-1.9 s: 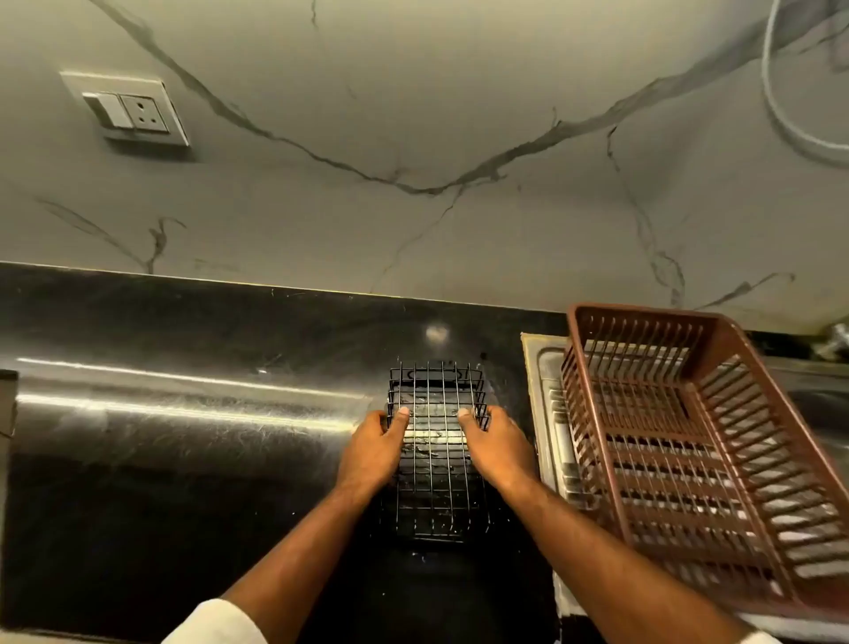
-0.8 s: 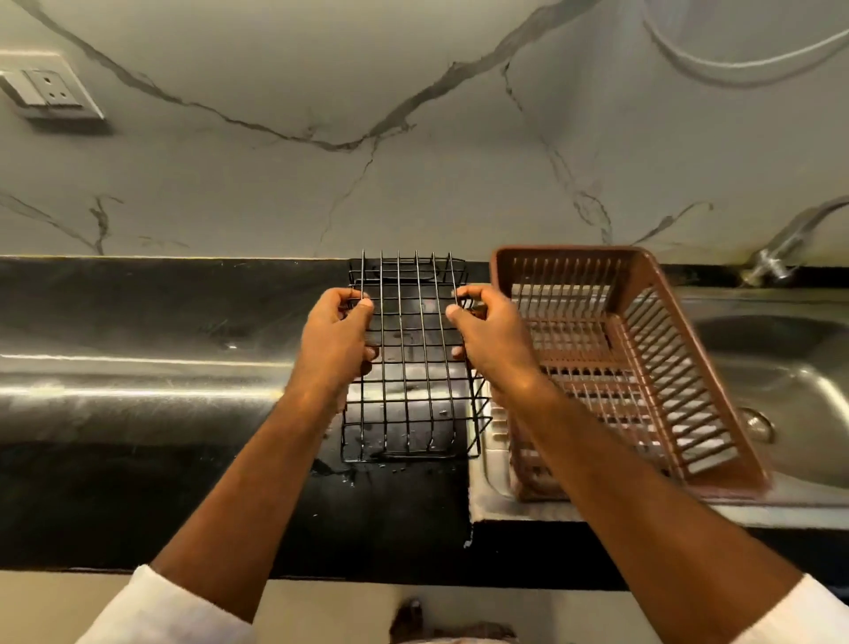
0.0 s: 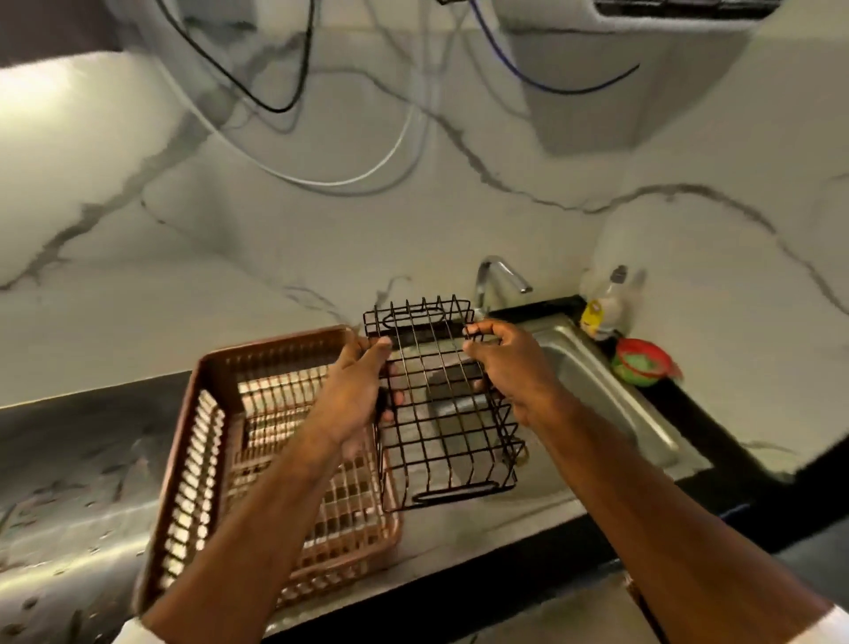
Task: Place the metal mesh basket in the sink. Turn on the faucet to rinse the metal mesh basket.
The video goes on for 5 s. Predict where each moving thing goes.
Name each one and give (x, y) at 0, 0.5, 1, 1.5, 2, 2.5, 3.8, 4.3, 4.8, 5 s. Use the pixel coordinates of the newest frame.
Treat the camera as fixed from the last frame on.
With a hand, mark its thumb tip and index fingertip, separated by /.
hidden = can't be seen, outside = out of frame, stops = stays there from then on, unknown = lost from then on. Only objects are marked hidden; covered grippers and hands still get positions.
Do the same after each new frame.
black wire mesh basket: (436, 405) (526, 386) (528, 410) (524, 427) (518, 433) (518, 433) (518, 433) (518, 433) (516, 442) (517, 443)
left hand: (386, 338)/(392, 344) (491, 344)/(491, 351) (497, 381)/(497, 390) (489, 404)/(493, 411) (482, 411)/(488, 418) (481, 378)/(481, 386) (471, 318)/(479, 343) (488, 390)/(487, 395) (492, 391)/(487, 394) (496, 396)/(487, 397)
right hand: (466, 339)/(466, 325) (542, 350)/(540, 344) (540, 391)/(534, 378) (540, 418)/(529, 397) (536, 425)/(525, 405) (541, 420)/(531, 399) (506, 341)/(501, 338) (503, 355)/(498, 357) (504, 357)/(508, 360) (514, 362)/(514, 362)

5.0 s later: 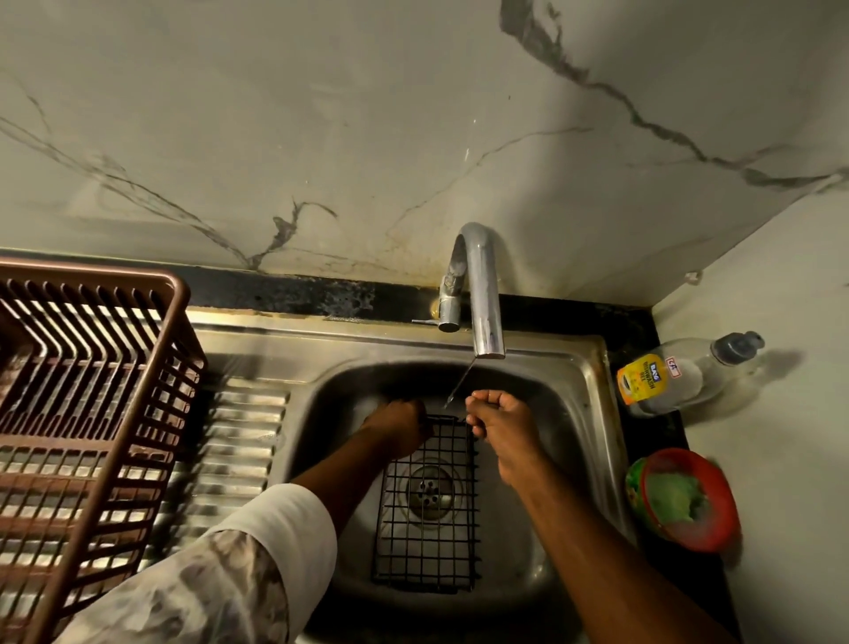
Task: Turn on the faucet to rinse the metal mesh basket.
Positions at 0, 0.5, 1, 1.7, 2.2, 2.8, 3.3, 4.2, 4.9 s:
black wire mesh basket: (428, 503) (461, 489) (478, 484) (480, 475) (482, 477) (474, 453) (472, 454) (499, 467) (497, 461)
left hand: (430, 428)/(423, 418) (452, 416)/(442, 426) (470, 415)/(464, 368) (467, 355)/(458, 366) (486, 367)/(465, 364) (466, 345)/(474, 348) (471, 336)/(467, 346) (478, 344)/(473, 359) (443, 320)/(442, 358)
right hand: (468, 402)/(471, 398) (505, 386)/(496, 391) (501, 368)/(488, 385) (510, 377)/(494, 400) (509, 383)/(491, 396) (529, 404)/(509, 426) (489, 374)/(480, 416) (535, 414)/(551, 481) (623, 452)/(596, 484)

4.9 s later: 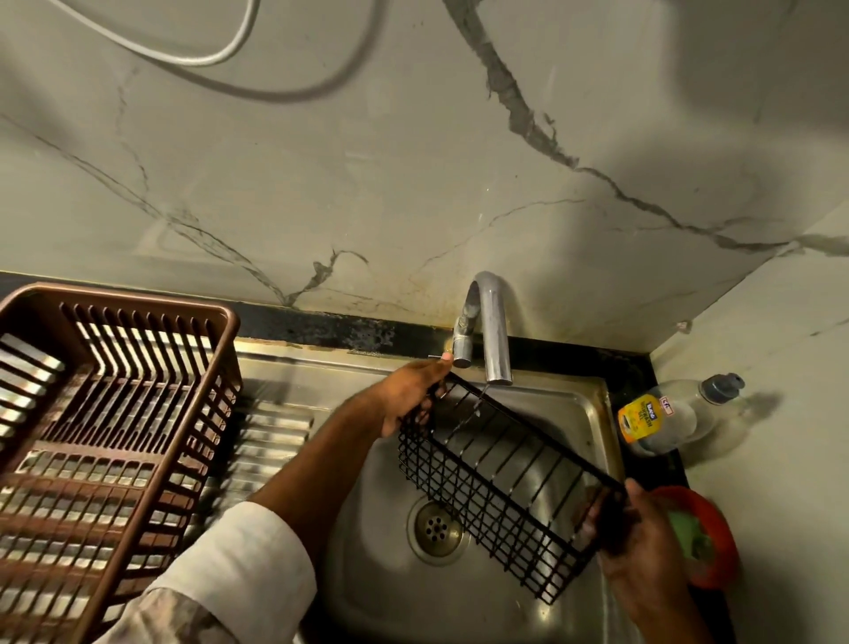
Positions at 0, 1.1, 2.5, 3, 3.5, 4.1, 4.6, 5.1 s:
black wire mesh basket: (504, 483) (498, 507) (508, 500) (507, 487) (492, 486) (488, 488) (495, 470) (510, 487)
left hand: (457, 354)/(455, 389) (522, 392)/(488, 358) (538, 402)/(505, 390) (486, 371)/(483, 375) (510, 392)/(516, 406) (465, 434)/(471, 400) (488, 440)/(509, 402) (472, 424)/(467, 382)
right hand: (617, 474)/(593, 504) (522, 440)/(508, 468) (551, 448)/(527, 491) (553, 470)/(537, 505) (546, 488)/(512, 474) (536, 464)/(531, 510) (549, 467)/(543, 508) (566, 470)/(567, 512)

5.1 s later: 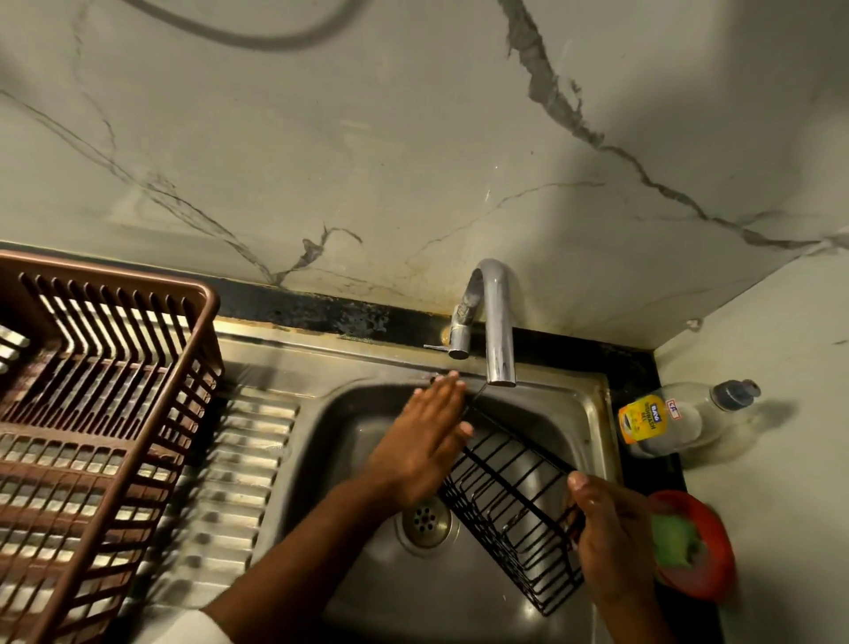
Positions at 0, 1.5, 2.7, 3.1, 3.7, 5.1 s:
black wire mesh basket: (507, 494) (469, 508) (475, 477) (486, 471) (466, 541) (499, 505)
left hand: (468, 423)/(464, 377) (494, 449)/(506, 395) (496, 403)/(506, 379) (448, 415)/(459, 397) (429, 395)/(425, 432) (429, 444)/(454, 440)
right hand: (569, 479)/(567, 525) (546, 433)/(504, 438) (560, 407)/(504, 416) (594, 412)/(536, 421) (482, 479)/(465, 519) (506, 422)/(492, 399)

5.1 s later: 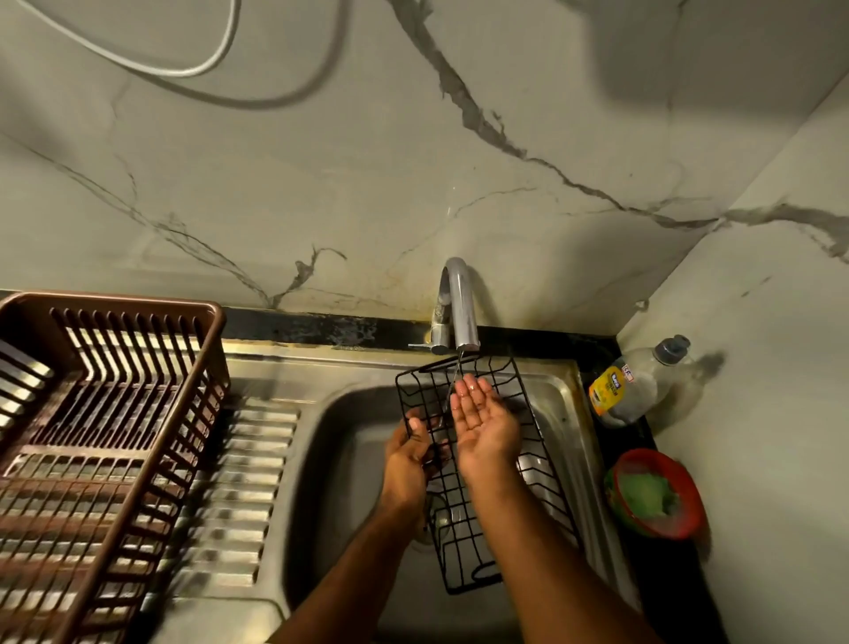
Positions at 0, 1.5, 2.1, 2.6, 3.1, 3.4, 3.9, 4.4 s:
black wire mesh basket: (484, 467) (460, 452) (465, 477) (457, 487) (445, 486) (455, 472) (465, 431) (479, 424)
left hand: (417, 421)/(439, 415) (409, 397)/(425, 384) (420, 409)/(439, 410) (439, 422)/(441, 404) (437, 411)/(445, 396) (450, 397)/(445, 385) (437, 379)/(435, 356) (425, 378)/(436, 355)
right hand: (485, 400)/(471, 382) (446, 457)/(423, 458) (445, 464)/(417, 473) (440, 414)/(432, 417) (465, 472)/(461, 470) (423, 428)/(419, 445) (427, 502)/(429, 486) (434, 546)/(423, 461)

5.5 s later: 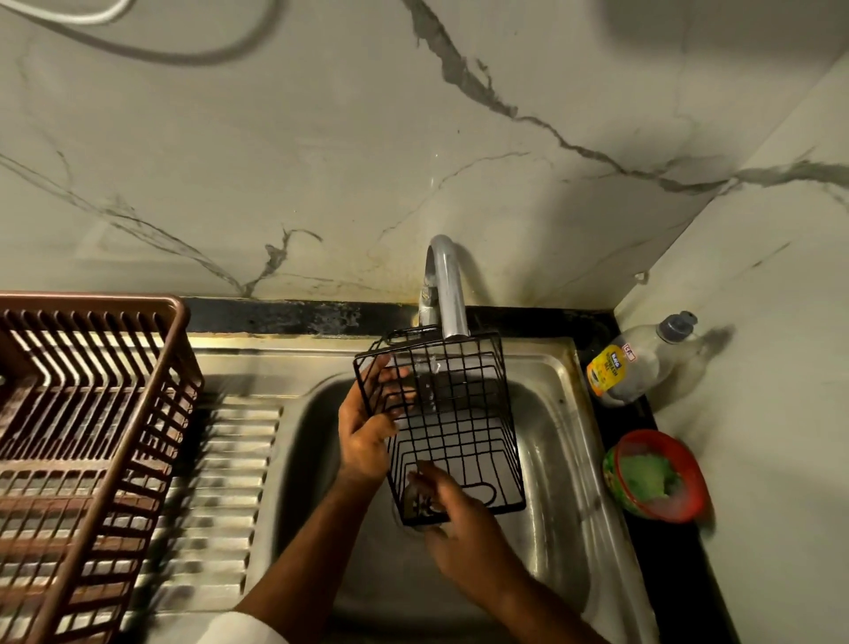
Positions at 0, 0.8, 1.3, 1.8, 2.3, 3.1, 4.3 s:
black wire mesh basket: (443, 422) (445, 422) (429, 407) (457, 397) (440, 391) (447, 401) (431, 414)
left hand: (395, 420)/(390, 359) (346, 434)/(331, 379) (358, 418)/(357, 391) (376, 411)/(385, 376) (362, 405)/(372, 364) (360, 423)/(361, 379) (390, 408)/(393, 378)
right hand: (422, 528)/(414, 462) (506, 454)/(512, 421) (511, 452)/(541, 406) (429, 473)/(465, 403) (490, 457)/(452, 391) (480, 469)/(489, 409) (483, 430)/(508, 397)

